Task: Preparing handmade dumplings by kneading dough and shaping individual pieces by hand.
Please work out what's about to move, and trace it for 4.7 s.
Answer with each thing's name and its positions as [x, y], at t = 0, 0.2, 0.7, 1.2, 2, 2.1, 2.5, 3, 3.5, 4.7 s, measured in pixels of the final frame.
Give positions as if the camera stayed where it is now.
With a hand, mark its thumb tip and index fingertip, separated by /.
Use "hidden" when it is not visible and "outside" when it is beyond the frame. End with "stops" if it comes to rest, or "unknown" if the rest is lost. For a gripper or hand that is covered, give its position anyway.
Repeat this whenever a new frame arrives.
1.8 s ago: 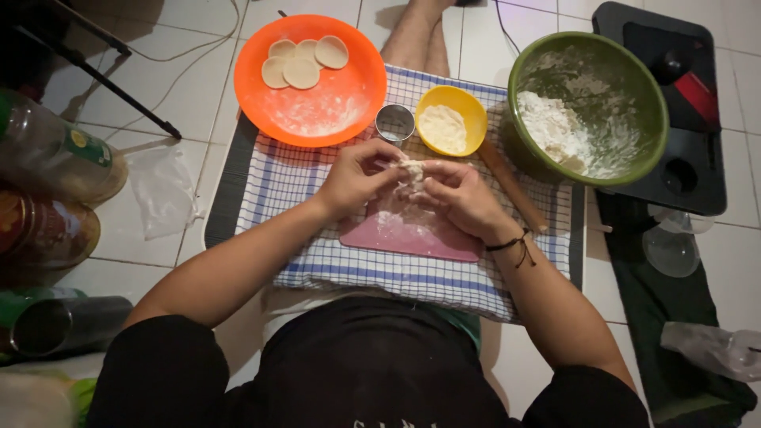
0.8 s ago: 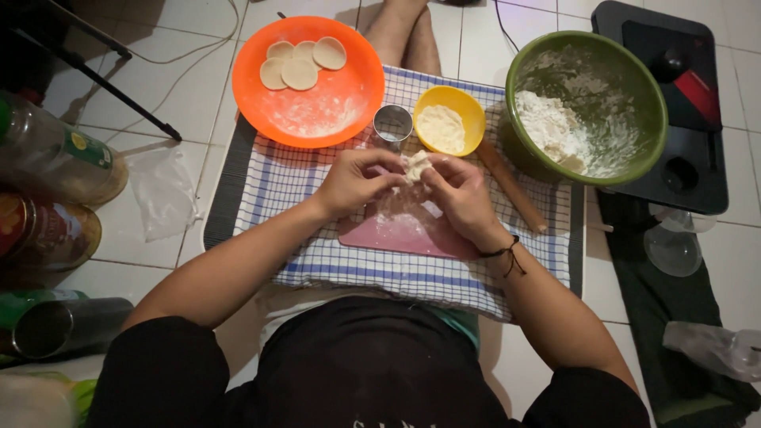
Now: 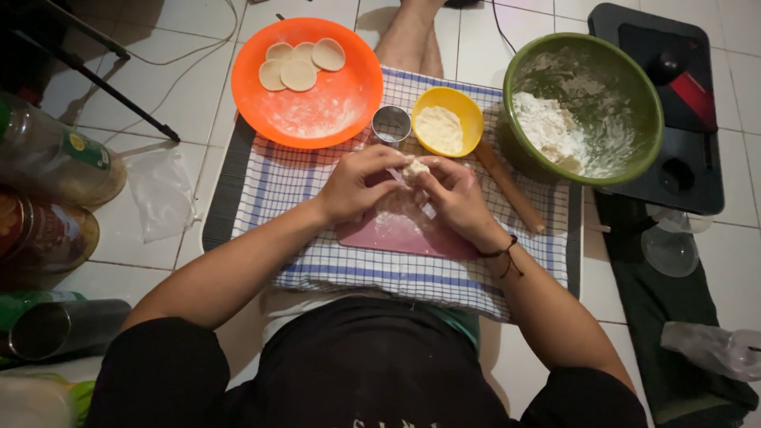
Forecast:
left hand: [405, 186]/[410, 165] [400, 181]/[403, 182] [399, 172]/[399, 166] [408, 178]/[411, 161] [406, 175]/[409, 165] [410, 178]/[413, 162] [410, 179]/[420, 161] [403, 183]/[410, 177] [404, 184]/[410, 174] [411, 200]/[418, 181]
right hand: [416, 174]/[411, 162] [412, 182]/[408, 170] [415, 183]/[406, 164] [417, 174]/[414, 155] [406, 187]/[410, 154] [416, 176]/[415, 153] [418, 170]/[415, 152] [410, 177]/[411, 165] [414, 175]/[411, 161] [417, 175]/[408, 154]

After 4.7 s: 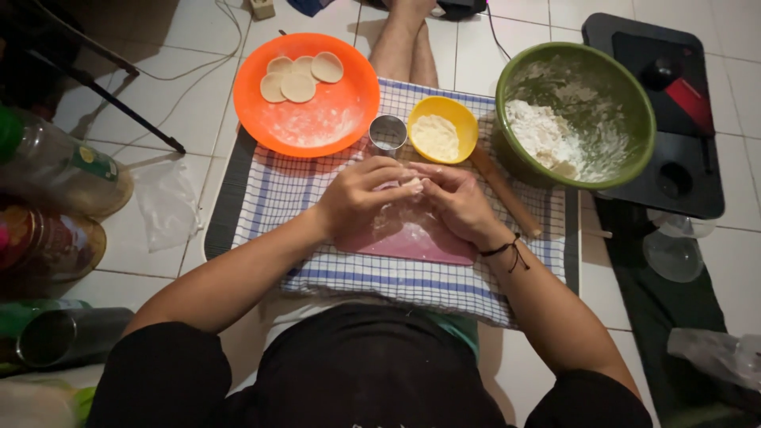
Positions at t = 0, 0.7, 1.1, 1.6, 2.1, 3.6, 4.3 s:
small piece of white dough: [414, 183] [414, 187] hidden hidden hidden [399, 176] [400, 172]
left hand: [410, 209]/[416, 191] [408, 196]/[411, 187] [398, 181]/[398, 161] [391, 172]/[403, 160] [393, 171]/[407, 167] [401, 188]/[404, 164] [400, 184]/[395, 162]
right hand: [415, 185]/[406, 165] [407, 187]/[393, 173] [414, 186]/[402, 177] [419, 190]/[408, 188] [424, 183]/[441, 228] [432, 204]/[418, 137] [418, 192]/[420, 164]

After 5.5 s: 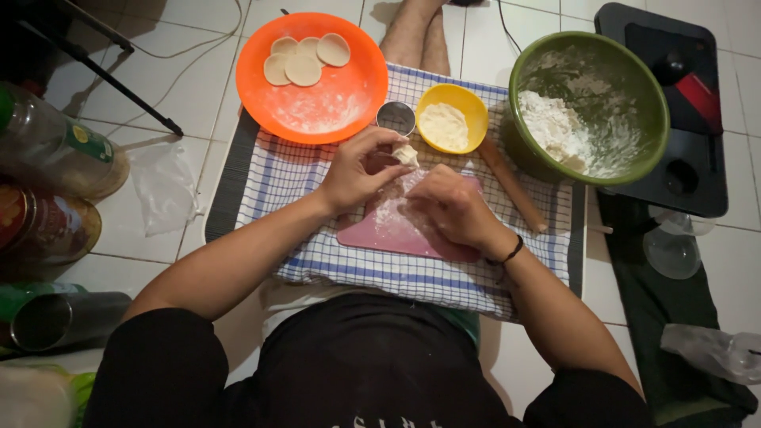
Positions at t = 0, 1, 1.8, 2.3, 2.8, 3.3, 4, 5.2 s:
small piece of white dough: [405, 155] [420, 176] [422, 173] [415, 183] [418, 183] [416, 180] [417, 185] hidden
left hand: [409, 169]/[406, 138] [415, 187]/[416, 164] [415, 173]/[413, 152] [402, 152]/[406, 138] [400, 149]/[405, 137] [395, 144]/[402, 136] [396, 145]/[405, 139] [397, 149]/[410, 144]
right hand: [414, 199]/[406, 201] [439, 175]/[413, 160] [432, 165]/[412, 159] [427, 182]/[408, 171] [421, 181]/[406, 172] [423, 180]/[406, 170] [418, 179]/[405, 175] [437, 157]/[451, 204]

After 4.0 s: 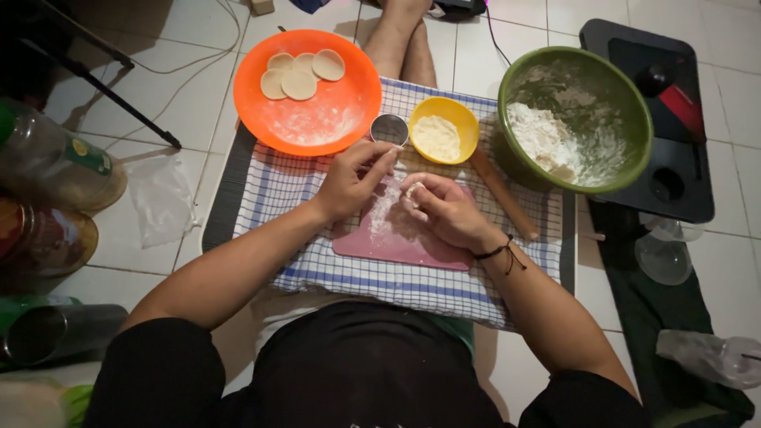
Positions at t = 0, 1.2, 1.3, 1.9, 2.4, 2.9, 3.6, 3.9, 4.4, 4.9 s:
right hand: [413, 189]/[400, 186] [430, 169]/[445, 213] [420, 182]/[411, 196] [408, 190]/[400, 177] [439, 157]/[450, 207] [408, 208]/[408, 183] [442, 160]/[438, 201] [441, 163]/[447, 209] [426, 176]/[414, 171] [445, 157]/[452, 202]

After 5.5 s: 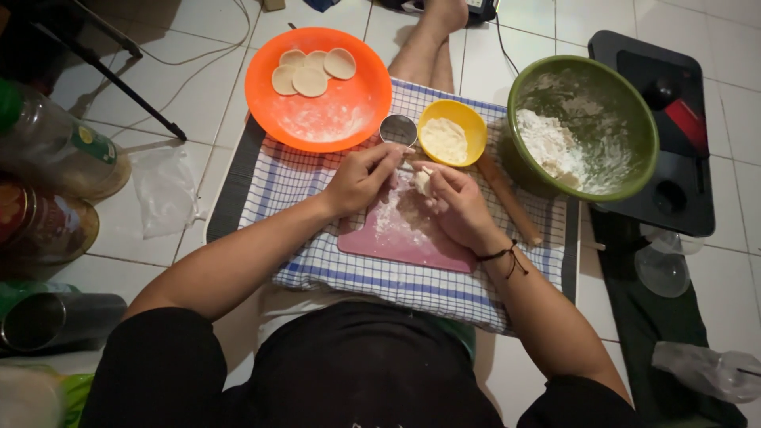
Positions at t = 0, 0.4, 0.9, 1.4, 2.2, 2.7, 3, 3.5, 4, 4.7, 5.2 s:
left hand: [394, 155]/[410, 156] [393, 152]/[410, 157] [385, 146]/[409, 157] [390, 151]/[411, 160] [390, 154]/[411, 161] [395, 156]/[413, 162] [393, 155]/[411, 159] [398, 160]/[411, 161] [408, 163]/[419, 165] stops
right hand: [433, 173]/[419, 164] [438, 170]/[420, 162] [447, 162]/[422, 171] [461, 163]/[454, 214] [424, 185]/[416, 179] [450, 157]/[454, 204] [415, 192]/[409, 173] [443, 166]/[421, 179] [467, 152]/[460, 197] [424, 187]/[415, 180] [424, 179]/[408, 176]

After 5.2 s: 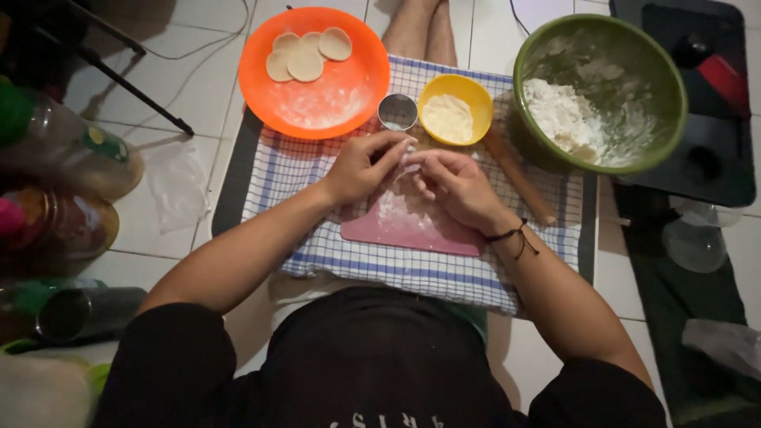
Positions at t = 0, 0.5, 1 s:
right hand: [427, 160]/[410, 158] [453, 135]/[464, 185] [415, 179]/[409, 158]

